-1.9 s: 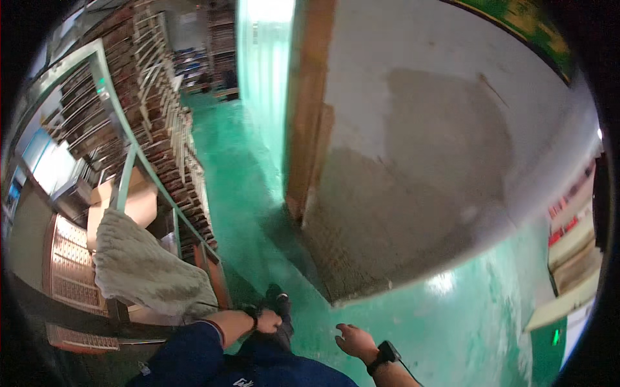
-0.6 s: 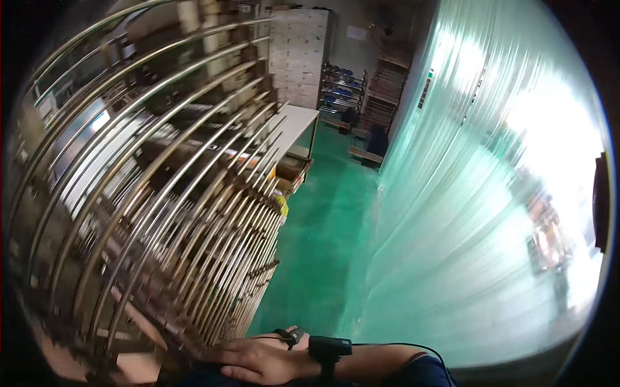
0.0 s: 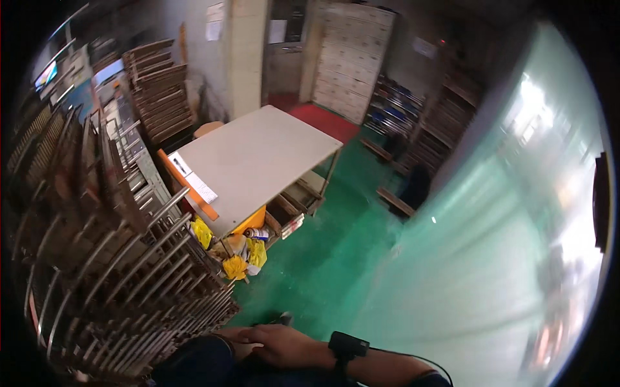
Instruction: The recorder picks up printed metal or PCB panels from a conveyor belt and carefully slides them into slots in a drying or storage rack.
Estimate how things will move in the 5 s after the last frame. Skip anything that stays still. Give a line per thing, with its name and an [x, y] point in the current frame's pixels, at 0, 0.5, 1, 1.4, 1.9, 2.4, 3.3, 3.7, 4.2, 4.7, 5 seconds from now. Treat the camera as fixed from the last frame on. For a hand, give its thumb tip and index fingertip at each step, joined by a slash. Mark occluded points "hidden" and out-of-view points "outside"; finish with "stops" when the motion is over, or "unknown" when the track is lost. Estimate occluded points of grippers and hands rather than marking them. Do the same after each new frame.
slotted metal rack: hidden [160, 65] [160, 65] [160, 65] [160, 65] [160, 65] [160, 65] [160, 65] [156, 61] [167, 44] [179, 64]
left hand: [321, 334]/[322, 329] [376, 219]/[375, 217] [350, 150]/[349, 150] [318, 140]/[316, 139] [319, 135]/[315, 137] [276, 116]/[271, 119] [193, 87]/[188, 91] [166, 81]/[160, 88] [156, 66]/[147, 72] [187, 47]/[180, 50] [228, 59]/[221, 61]
right hand: [256, 354]/[239, 335] [370, 211]/[360, 196] [375, 133]/[366, 124] [403, 151]/[399, 150] [346, 103]/[343, 103] [299, 96]/[297, 98] [189, 50]/[185, 48] [157, 39]/[154, 37] [152, 43]/[148, 44] [161, 26]/[156, 27] [158, 48]/[153, 50]

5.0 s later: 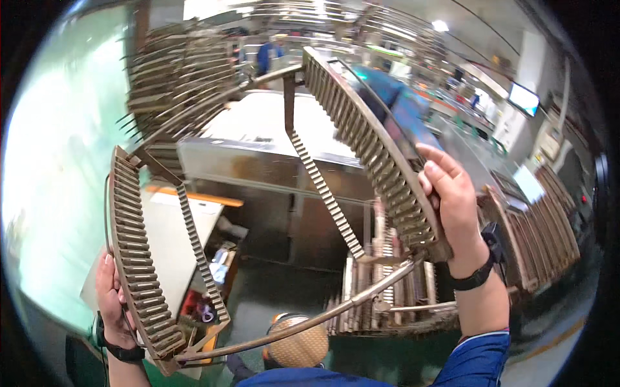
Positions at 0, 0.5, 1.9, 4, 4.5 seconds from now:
slotted metal rack: [266, 218] [177, 253] [168, 249] [171, 291] [171, 291]
left hand: [107, 253]/[123, 254] [113, 298]/[118, 297] [126, 309]/[124, 306] [142, 253]/[128, 245] [165, 263]/[160, 262]
right hand: [430, 164]/[418, 151] [244, 193]/[240, 189] [221, 233]/[212, 234] [367, 111]/[378, 106] [368, 116]/[372, 118]

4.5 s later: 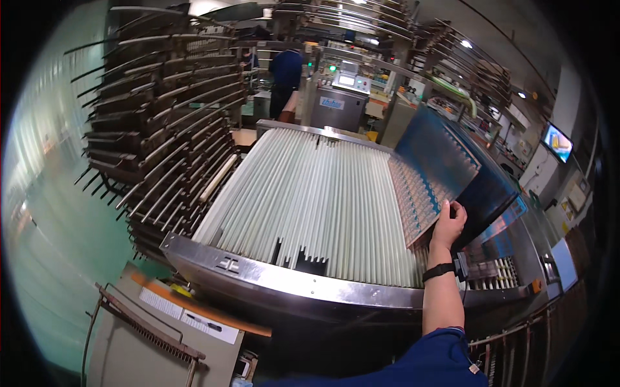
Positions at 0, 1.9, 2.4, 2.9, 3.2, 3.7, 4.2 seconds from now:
blue and copper PCB panel: [431, 174] [281, 354] [316, 352] [273, 355] outside hidden [87, 367]
right hand: [446, 203]/[450, 205] [374, 319]/[350, 283] [399, 310]/[381, 310] [379, 328]/[357, 329] [414, 310]/[372, 306] [85, 300]/[87, 285] [94, 245]/[102, 250]

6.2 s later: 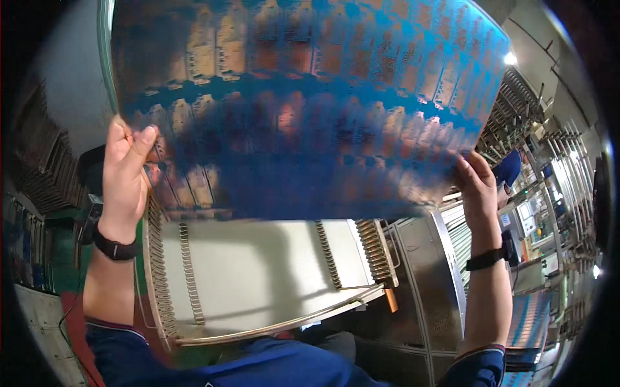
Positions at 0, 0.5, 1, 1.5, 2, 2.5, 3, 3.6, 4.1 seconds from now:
blue and copper PCB panel: [305, 102] [309, 195] [338, 201] [296, 197] [282, 191] [297, 199] [301, 200] [313, 147] [307, 171]
left hand: [149, 131]/[149, 123] [145, 182]/[144, 163] [117, 186]/[120, 160] [150, 178]/[156, 160] [177, 170]/[184, 150] [160, 173]/[171, 154] [167, 174]/[182, 157] [139, 164]/[150, 159] [143, 181]/[150, 163]
right hand: [461, 162]/[457, 152] [417, 158]/[416, 149] [410, 158]/[413, 142] [400, 163]/[400, 147] [404, 159]/[402, 144] [406, 164]/[405, 148] [410, 168]/[409, 151] [431, 150]/[420, 151] [411, 154]/[399, 154]

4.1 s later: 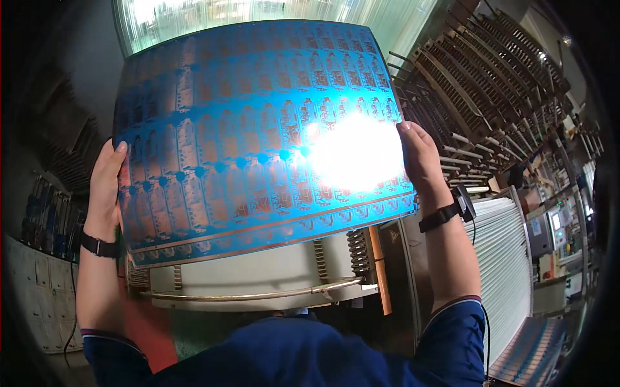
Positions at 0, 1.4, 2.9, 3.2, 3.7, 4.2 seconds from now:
blue and copper PCB panel: [262, 135] [241, 149] [266, 56] [242, 105] [236, 57] [176, 45]
blue and copper PCB panel: hidden [269, 240] [470, 155] outside [387, 56] [389, 100]
left hand: [124, 145]/[135, 133] [138, 144]/[148, 140] [75, 168]/[80, 154] [98, 156]/[101, 146] [118, 126]/[119, 104] [79, 119]/[83, 114]
right hand: [404, 125]/[391, 127] [394, 170]/[384, 165] [495, 35]/[479, 19] outside outside [523, 70]/[513, 58]

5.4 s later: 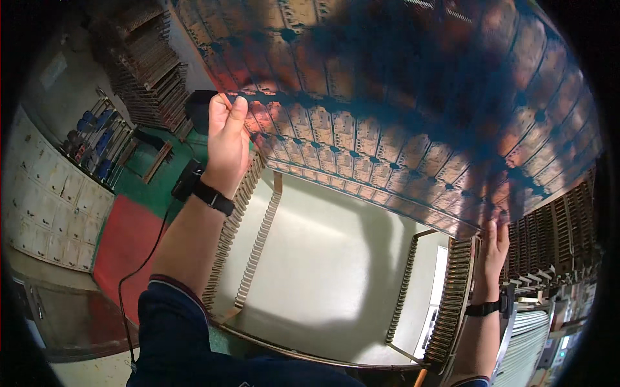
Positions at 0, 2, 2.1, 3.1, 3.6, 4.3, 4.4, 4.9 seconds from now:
blue and copper PCB panel: [387, 106] [391, 132] [392, 131] [384, 134] [387, 133] [408, 130] [407, 134] [396, 136]
left hand: [246, 98]/[243, 99] [250, 109]/[265, 102] [252, 108]/[266, 101] [235, 112]/[244, 102] [233, 108]/[244, 100] [207, 89]/[226, 81] [218, 92]/[237, 85] [227, 105]/[239, 98]
right hand: [493, 223]/[491, 212] [470, 222]/[468, 224] [474, 222]/[472, 225] [503, 240]/[501, 232] [487, 244]/[488, 231] [495, 186]/[491, 184] [485, 195]/[482, 194] [463, 207]/[460, 211]

